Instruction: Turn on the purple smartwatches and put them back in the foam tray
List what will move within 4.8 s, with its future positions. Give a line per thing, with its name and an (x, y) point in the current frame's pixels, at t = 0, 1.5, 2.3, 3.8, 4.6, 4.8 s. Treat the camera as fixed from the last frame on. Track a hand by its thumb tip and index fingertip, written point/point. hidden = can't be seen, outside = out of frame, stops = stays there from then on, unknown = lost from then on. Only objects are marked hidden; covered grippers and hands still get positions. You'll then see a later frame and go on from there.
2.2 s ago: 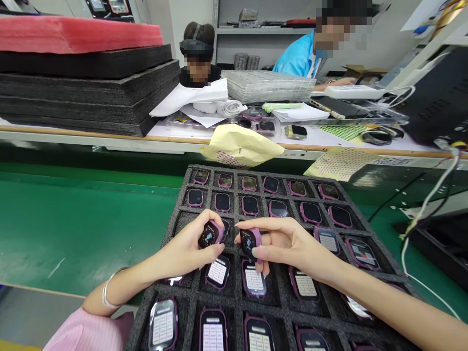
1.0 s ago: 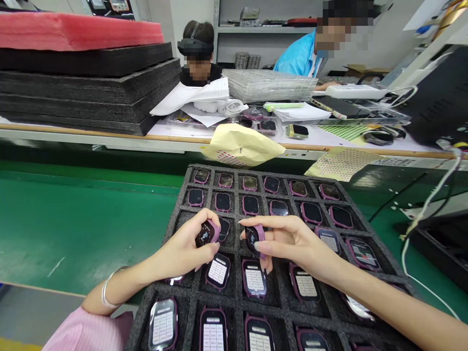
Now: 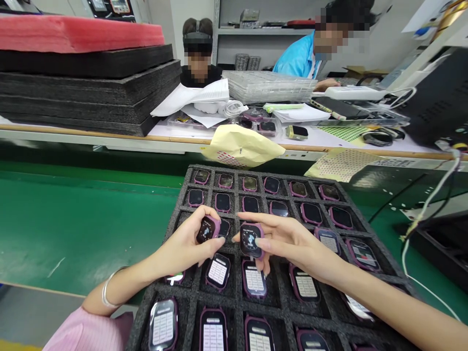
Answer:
purple smartwatch: (208, 229) (219, 232) (192, 226) (200, 216) stops
purple smartwatch: (224, 229) hidden (217, 228) (227, 215) (228, 219) (228, 220)
left hand: (223, 239)/(219, 224) (227, 231)/(230, 219) (204, 239)/(204, 209) (212, 222)/(209, 210) (207, 226)/(206, 216) (206, 225)/(205, 215)
right hand: (256, 239)/(235, 215) (254, 243)/(242, 217) (222, 236)/(218, 226) (230, 216)/(214, 200) (228, 220)/(215, 208) (227, 219)/(215, 208)

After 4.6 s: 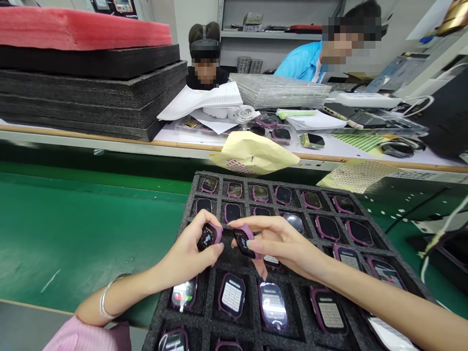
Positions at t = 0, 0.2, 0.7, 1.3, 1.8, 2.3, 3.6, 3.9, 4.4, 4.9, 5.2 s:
purple smartwatch: (245, 241) (245, 241) (246, 241) (254, 246) (245, 234) (246, 235) (247, 244) (248, 243) (250, 241) (252, 240) (255, 240)
left hand: (219, 245)/(219, 234) (218, 244)/(217, 233) (218, 245)/(217, 234) (219, 242)/(210, 231) (217, 233)/(224, 218) (217, 237)/(226, 219) (217, 247)/(217, 235) (217, 246)/(216, 235) (216, 244)/(214, 233) (217, 241)/(212, 231) (220, 240)/(211, 229)
right hand: (247, 244)/(228, 226) (246, 242)/(228, 226) (246, 244)/(229, 229) (259, 247)/(236, 228) (248, 236)/(234, 219) (247, 238)/(234, 217) (246, 247)/(228, 227) (248, 246)/(228, 225) (250, 243)/(229, 219) (254, 242)/(234, 218) (260, 244)/(238, 219)

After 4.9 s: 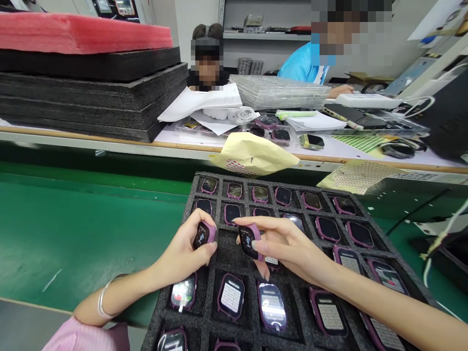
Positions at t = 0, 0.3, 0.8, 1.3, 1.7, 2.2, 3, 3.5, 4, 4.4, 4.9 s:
purple smartwatch: (205, 235) (203, 236) (216, 235) (215, 235) (209, 243) (207, 240) (207, 239) stops
purple smartwatch: (250, 241) (253, 240) (245, 236) (246, 237) (243, 246) (242, 247) (243, 245) (245, 244) (245, 243) (248, 242) (244, 243)
left hand: (216, 241)/(211, 232) (218, 241)/(209, 230) (215, 239)/(225, 219) (217, 239)/(225, 221) (216, 251)/(215, 238) (216, 248)/(215, 237) (218, 247)/(215, 237) (218, 248)/(214, 237) (216, 245)/(211, 235) (215, 241)/(208, 230) (219, 243)/(213, 232)
right hand: (252, 243)/(233, 218) (258, 244)/(236, 219) (245, 241)/(234, 219) (246, 237)/(233, 217) (245, 249)/(229, 230) (242, 250)/(227, 231) (244, 248)/(227, 228) (245, 249)/(227, 227) (246, 246)/(229, 223) (252, 245)/(234, 222) (247, 242)/(230, 219)

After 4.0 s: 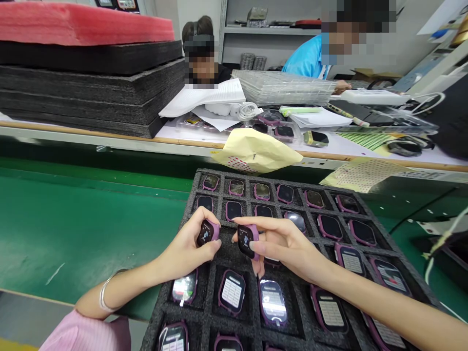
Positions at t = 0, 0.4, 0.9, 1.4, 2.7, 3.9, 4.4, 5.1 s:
purple smartwatch: (208, 233) (204, 230) (207, 233) (217, 228) (214, 230) (214, 227) (212, 228) (209, 232)
purple smartwatch: (248, 240) (251, 239) (246, 239) (247, 230) (243, 232) (236, 242) stops
purple smartwatch: (234, 211) (234, 211) (234, 211) (234, 211) (234, 211) (247, 221) (246, 221) (245, 227)
left hand: (218, 241)/(213, 232) (216, 238)/(210, 227) (220, 240)/(214, 229) (218, 231)/(227, 214) (222, 226)/(226, 216) (226, 230)/(227, 216) (225, 237)/(222, 220) (218, 240)/(217, 228)
right hand: (249, 243)/(231, 220) (254, 242)/(236, 219) (250, 238)/(232, 216) (248, 234)/(235, 209) (239, 248)/(231, 211) (239, 227)/(231, 207) (244, 228)/(230, 207) (249, 227)/(230, 208)

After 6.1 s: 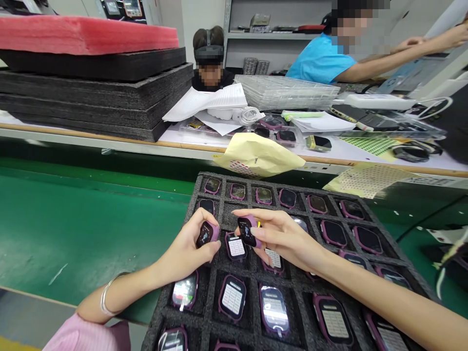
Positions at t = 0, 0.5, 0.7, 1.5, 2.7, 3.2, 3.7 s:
purple smartwatch: (208, 234) (207, 233) (205, 233) (218, 234) (209, 236) stops
left hand: (219, 241)/(215, 231) (219, 239)/(212, 228) (220, 238)/(212, 229) (217, 235)/(228, 221) (224, 244)/(218, 230) (220, 240)/(215, 230) (219, 240)/(214, 230)

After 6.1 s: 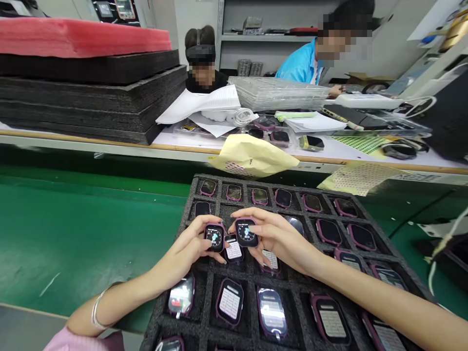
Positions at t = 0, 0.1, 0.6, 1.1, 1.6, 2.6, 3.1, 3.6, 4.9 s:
purple smartwatch: (246, 232) (248, 232) (249, 237) (248, 234) (244, 220) (227, 216) stops
purple smartwatch: hidden hidden hidden hidden hidden (259, 220) (264, 232) (270, 239) (276, 235)
left hand: (213, 238)/(223, 222) (213, 240)/(224, 223) (216, 241)/(225, 224) (221, 238)/(224, 224) (219, 234)/(222, 223) (232, 251)/(231, 225) (232, 245)/(228, 229) (231, 245)/(227, 231) (220, 239)/(217, 229)
right hand: (248, 228)/(234, 216) (248, 230)/(234, 217) (243, 236)/(234, 223) (249, 224)/(234, 217) (240, 237)/(231, 201) (251, 223)/(255, 215) (270, 229)/(250, 211) (279, 239)/(258, 220) (282, 235)/(270, 219)

